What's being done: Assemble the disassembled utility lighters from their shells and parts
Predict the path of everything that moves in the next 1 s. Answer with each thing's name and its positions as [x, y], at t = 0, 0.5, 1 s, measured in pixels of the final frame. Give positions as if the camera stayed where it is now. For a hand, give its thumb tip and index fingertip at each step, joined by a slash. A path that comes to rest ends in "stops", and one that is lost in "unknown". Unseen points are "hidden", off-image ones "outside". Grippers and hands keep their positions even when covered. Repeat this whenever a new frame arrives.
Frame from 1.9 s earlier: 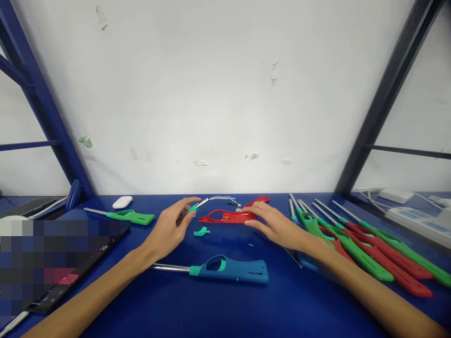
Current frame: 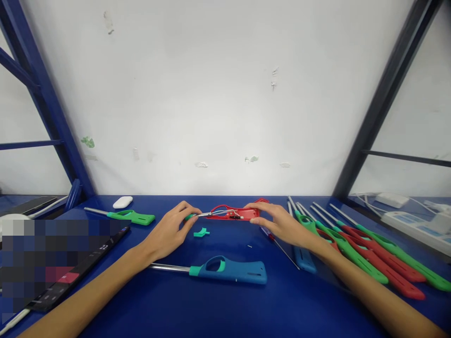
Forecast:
red lighter shell half: [233, 214] [232, 231] [232, 231]
left hand: [197, 215]/[203, 215] [193, 209]/[196, 207] [194, 209]/[199, 209]
right hand: [251, 218]/[242, 208] [250, 222]/[242, 211] [255, 210]/[253, 201]

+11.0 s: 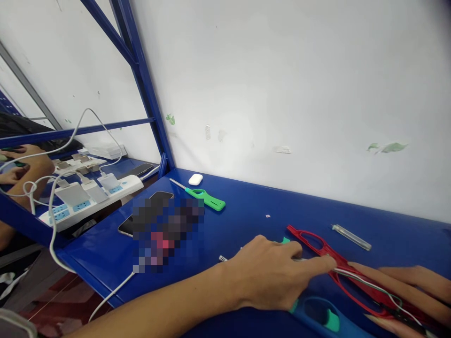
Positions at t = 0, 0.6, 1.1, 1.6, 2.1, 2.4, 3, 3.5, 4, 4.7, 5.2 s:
red lighter shell half: hidden hidden [188, 218] [192, 193] [406, 229] [365, 263] [371, 279] [368, 284] [368, 282] [357, 282] [345, 271]
metal lighter nozzle with teal collar and wires: [300, 259] [290, 230] [285, 227] [279, 223] [273, 220] [296, 240] [315, 252] [319, 257] [296, 249] [304, 257] [268, 243]
left hand: [308, 277]/[333, 259] [294, 235]/[297, 228] [293, 253]/[291, 232] [290, 242]/[293, 228] [287, 219]/[291, 222] [306, 246]/[317, 242] [311, 255]/[331, 248] [314, 261]/[333, 251] [298, 255]/[327, 252] [309, 261]/[316, 264] [286, 245]/[284, 255]

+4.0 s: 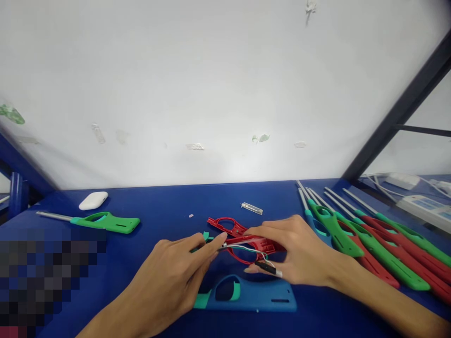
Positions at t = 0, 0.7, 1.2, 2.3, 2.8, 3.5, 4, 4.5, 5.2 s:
red lighter shell half: [254, 248] [249, 251] [240, 247] [239, 260] [235, 255] stops
metal lighter nozzle with teal collar and wires: [204, 247] [213, 250] [185, 250] [184, 255] [184, 255] [181, 258] [198, 256] stops
left hand: [206, 252]/[228, 237] [215, 253]/[224, 250] [201, 245]/[203, 254] [198, 251]/[203, 258] [192, 255]/[188, 263] [197, 252]/[199, 265] [200, 259]/[198, 261] [194, 257]/[193, 263] [193, 258]/[196, 262]
right hand: [246, 272]/[241, 240] [241, 275]/[240, 244] [259, 211]/[251, 224] [269, 277]/[267, 253] [263, 264]/[261, 246] [263, 262]/[261, 245] stops

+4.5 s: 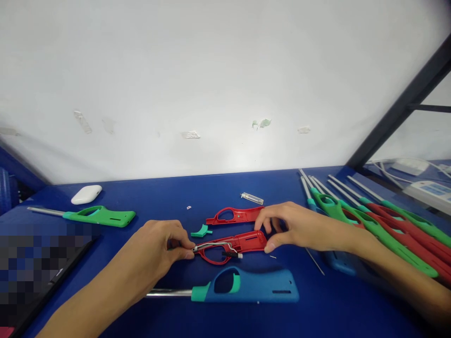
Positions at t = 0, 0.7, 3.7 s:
metal lighter nozzle with teal collar and wires: [193, 249] [192, 251] [177, 252]
left hand: [191, 250]/[191, 255] [190, 250]/[194, 254] [189, 224]/[193, 234]
right hand: [262, 253]/[261, 236] [262, 252]/[261, 236] [267, 238]/[274, 248]

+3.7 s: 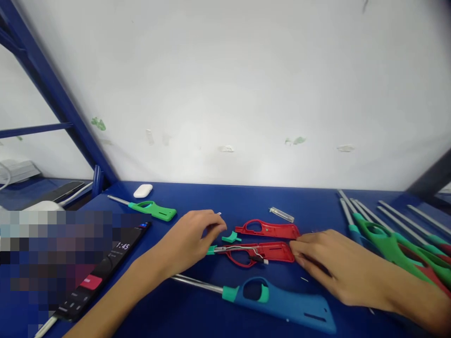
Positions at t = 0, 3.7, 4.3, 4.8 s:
small teal plastic trigger: [231, 238] [211, 205] [209, 205] [209, 201]
left hand: [224, 227]/[226, 237] [204, 202]/[213, 196] [203, 203]/[211, 198] [210, 203]/[215, 198]

